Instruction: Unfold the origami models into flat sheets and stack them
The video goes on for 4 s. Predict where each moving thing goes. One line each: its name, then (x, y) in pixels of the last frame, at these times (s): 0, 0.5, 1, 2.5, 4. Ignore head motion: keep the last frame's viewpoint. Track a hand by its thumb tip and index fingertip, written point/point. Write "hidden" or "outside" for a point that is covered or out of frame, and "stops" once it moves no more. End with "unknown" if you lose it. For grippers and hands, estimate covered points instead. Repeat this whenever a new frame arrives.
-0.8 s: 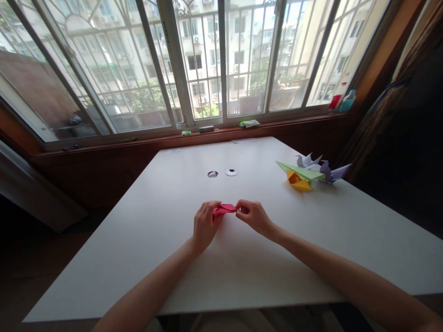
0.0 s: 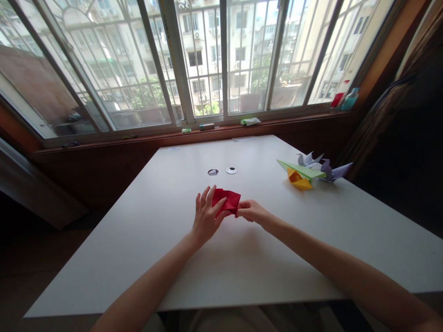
red origami paper: (226, 201) (227, 202) (232, 206) (226, 205) (219, 195)
left hand: (225, 209)/(225, 199) (223, 208)/(223, 203) (222, 205)/(228, 204) (217, 203)/(219, 195) (214, 198)/(210, 187)
right hand: (237, 214)/(237, 217) (236, 215)/(236, 217) (243, 216)/(238, 216) (241, 197)/(238, 193) (236, 208)/(232, 201)

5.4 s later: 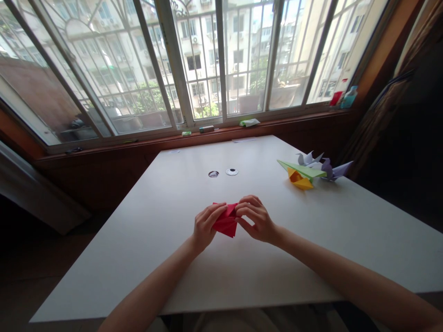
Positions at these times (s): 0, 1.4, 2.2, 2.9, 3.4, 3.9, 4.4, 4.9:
red origami paper: (226, 219) (236, 207) (227, 216) (232, 210) (227, 202) (224, 199) (227, 207) (230, 212)
left hand: (223, 217)/(226, 208) (228, 212)/(220, 195) (219, 210)/(219, 197) (209, 200)/(207, 200) (230, 214)/(229, 206) (223, 204)/(224, 204) (223, 205)/(228, 204) (223, 234)/(234, 214)
right hand: (236, 219)/(236, 219) (241, 200)/(235, 198) (234, 208)/(229, 209) (237, 205)/(232, 204) (238, 200)/(233, 200) (238, 202)/(240, 199) (241, 202)/(233, 195) (244, 196)/(236, 200)

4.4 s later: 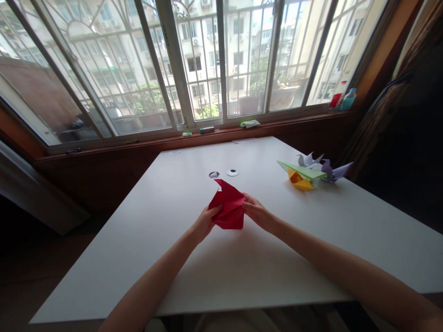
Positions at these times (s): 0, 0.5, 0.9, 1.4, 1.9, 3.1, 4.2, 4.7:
red origami paper: (228, 207) (231, 211) (229, 211) (227, 215) (231, 200) (232, 197) hidden (247, 205)
left hand: (223, 204)/(228, 204) (223, 233)/(234, 213) (223, 219)/(234, 208) (218, 213)/(234, 209) (216, 201)/(227, 202) (221, 202)/(219, 196) (222, 206)/(216, 189) (217, 208)/(220, 201)
right hand: (241, 201)/(233, 195) (245, 195)/(236, 200) (242, 196)/(236, 201) (240, 200)/(232, 203) (248, 190)/(242, 192) (244, 200)/(248, 185) unknown

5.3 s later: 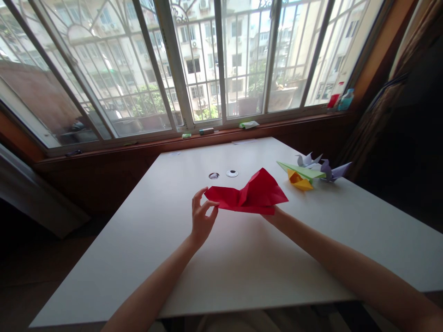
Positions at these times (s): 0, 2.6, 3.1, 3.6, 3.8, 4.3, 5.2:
red origami paper: (246, 196) (243, 204) (244, 197) (237, 198) (234, 200) (233, 202) (227, 198)
left hand: (215, 204)/(218, 205) (227, 221)/(235, 207) (224, 214)/(232, 201) (219, 202)/(218, 189) (221, 204)/(220, 192) (216, 198)/(216, 192) (212, 201)/(214, 193)

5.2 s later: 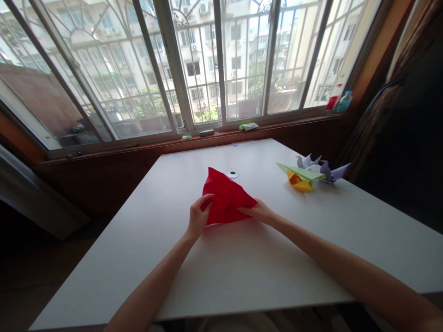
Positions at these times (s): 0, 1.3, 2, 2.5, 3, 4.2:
red origami paper: (226, 200) (228, 199) (234, 208) (237, 210) (233, 202) (233, 203)
left hand: (212, 202)/(213, 194) (207, 208)/(213, 210) (201, 214)/(213, 214) (218, 203)/(230, 192) unknown
right hand: (237, 208)/(234, 202) (254, 187)/(253, 192) (249, 198)/(243, 185) (222, 220)/(225, 209) (224, 201)/(222, 197) (224, 199)/(225, 193)

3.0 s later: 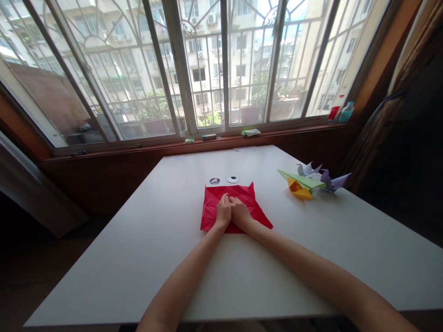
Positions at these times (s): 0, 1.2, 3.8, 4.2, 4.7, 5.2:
red origami paper: (232, 207) (231, 208) (221, 210) (220, 212) (223, 211) (220, 208)
right hand: (222, 206)/(221, 201) (223, 204)/(225, 198) (211, 218)/(215, 207) (232, 227)/(236, 211) (262, 211)/(262, 203) (260, 212)/(254, 208)

